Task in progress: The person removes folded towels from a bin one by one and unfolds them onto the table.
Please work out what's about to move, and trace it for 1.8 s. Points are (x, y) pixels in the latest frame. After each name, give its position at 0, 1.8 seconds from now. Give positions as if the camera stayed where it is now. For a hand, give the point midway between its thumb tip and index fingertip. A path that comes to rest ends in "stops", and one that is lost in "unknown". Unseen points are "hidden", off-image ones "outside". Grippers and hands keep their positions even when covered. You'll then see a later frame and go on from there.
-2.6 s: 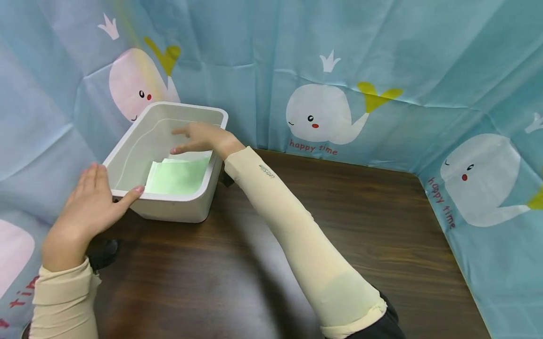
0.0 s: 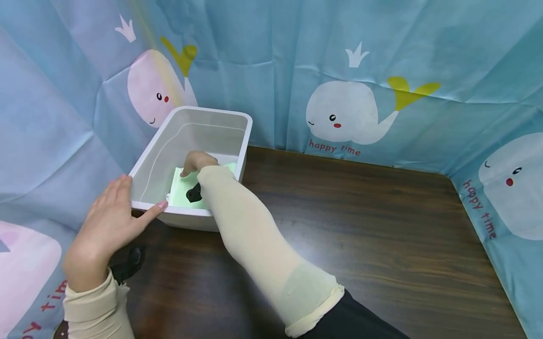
right hand: (177, 172) (173, 156)

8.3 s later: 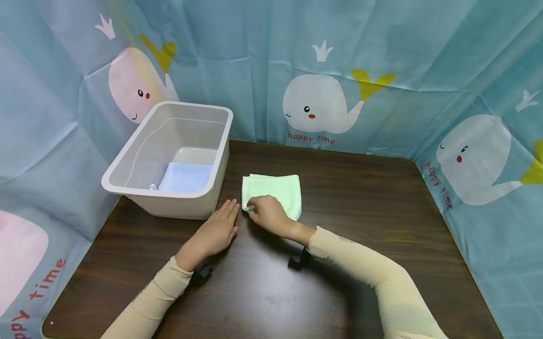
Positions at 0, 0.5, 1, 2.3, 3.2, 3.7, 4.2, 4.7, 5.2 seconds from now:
light green towel: (273, 194) (274, 198) (274, 196) (302, 195) (302, 198) (303, 196) (304, 197) (302, 200) (301, 200)
right hand: (243, 209) (258, 185) (266, 177) (355, 206) (347, 214) (286, 205) (269, 197) (269, 198) (265, 206)

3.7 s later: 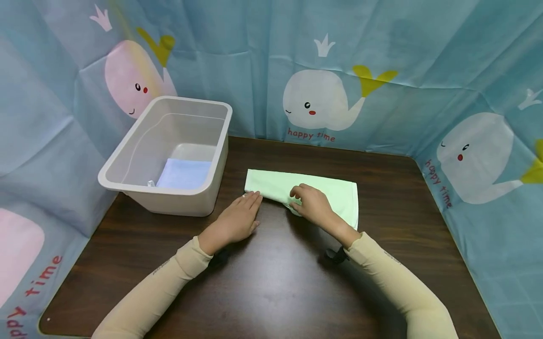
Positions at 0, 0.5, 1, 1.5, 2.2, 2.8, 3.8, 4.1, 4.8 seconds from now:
left hand: (254, 211) (256, 226) (257, 224) (250, 228) (244, 232) (245, 238) (240, 251) unknown
right hand: (285, 202) (268, 194) (268, 195) (264, 203) (263, 202) (253, 207) (238, 223) (237, 220) (236, 216)

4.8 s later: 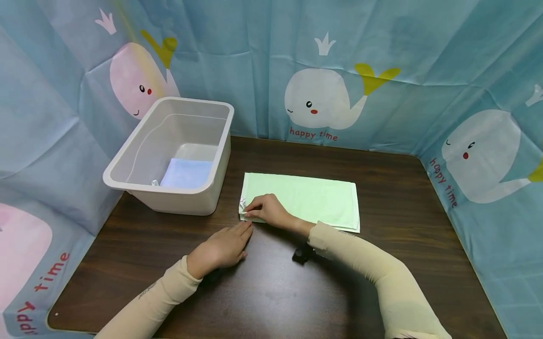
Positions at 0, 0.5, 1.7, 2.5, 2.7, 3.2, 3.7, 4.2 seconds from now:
light green towel: (300, 201) (300, 201) (292, 191) stops
right hand: (238, 215) (241, 202) (247, 141) (250, 153) (250, 154) (254, 148) (301, 177) (319, 204)

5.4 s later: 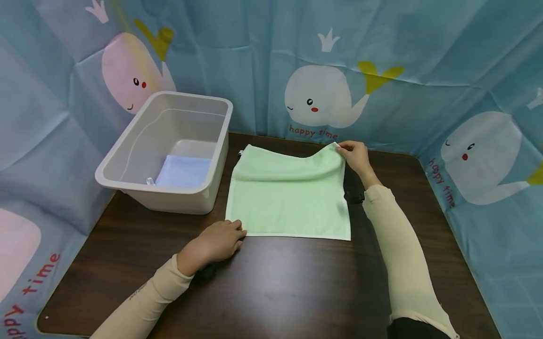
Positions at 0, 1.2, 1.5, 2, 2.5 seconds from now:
right hand: (333, 146) (328, 154) (328, 153) (305, 157) (280, 157)

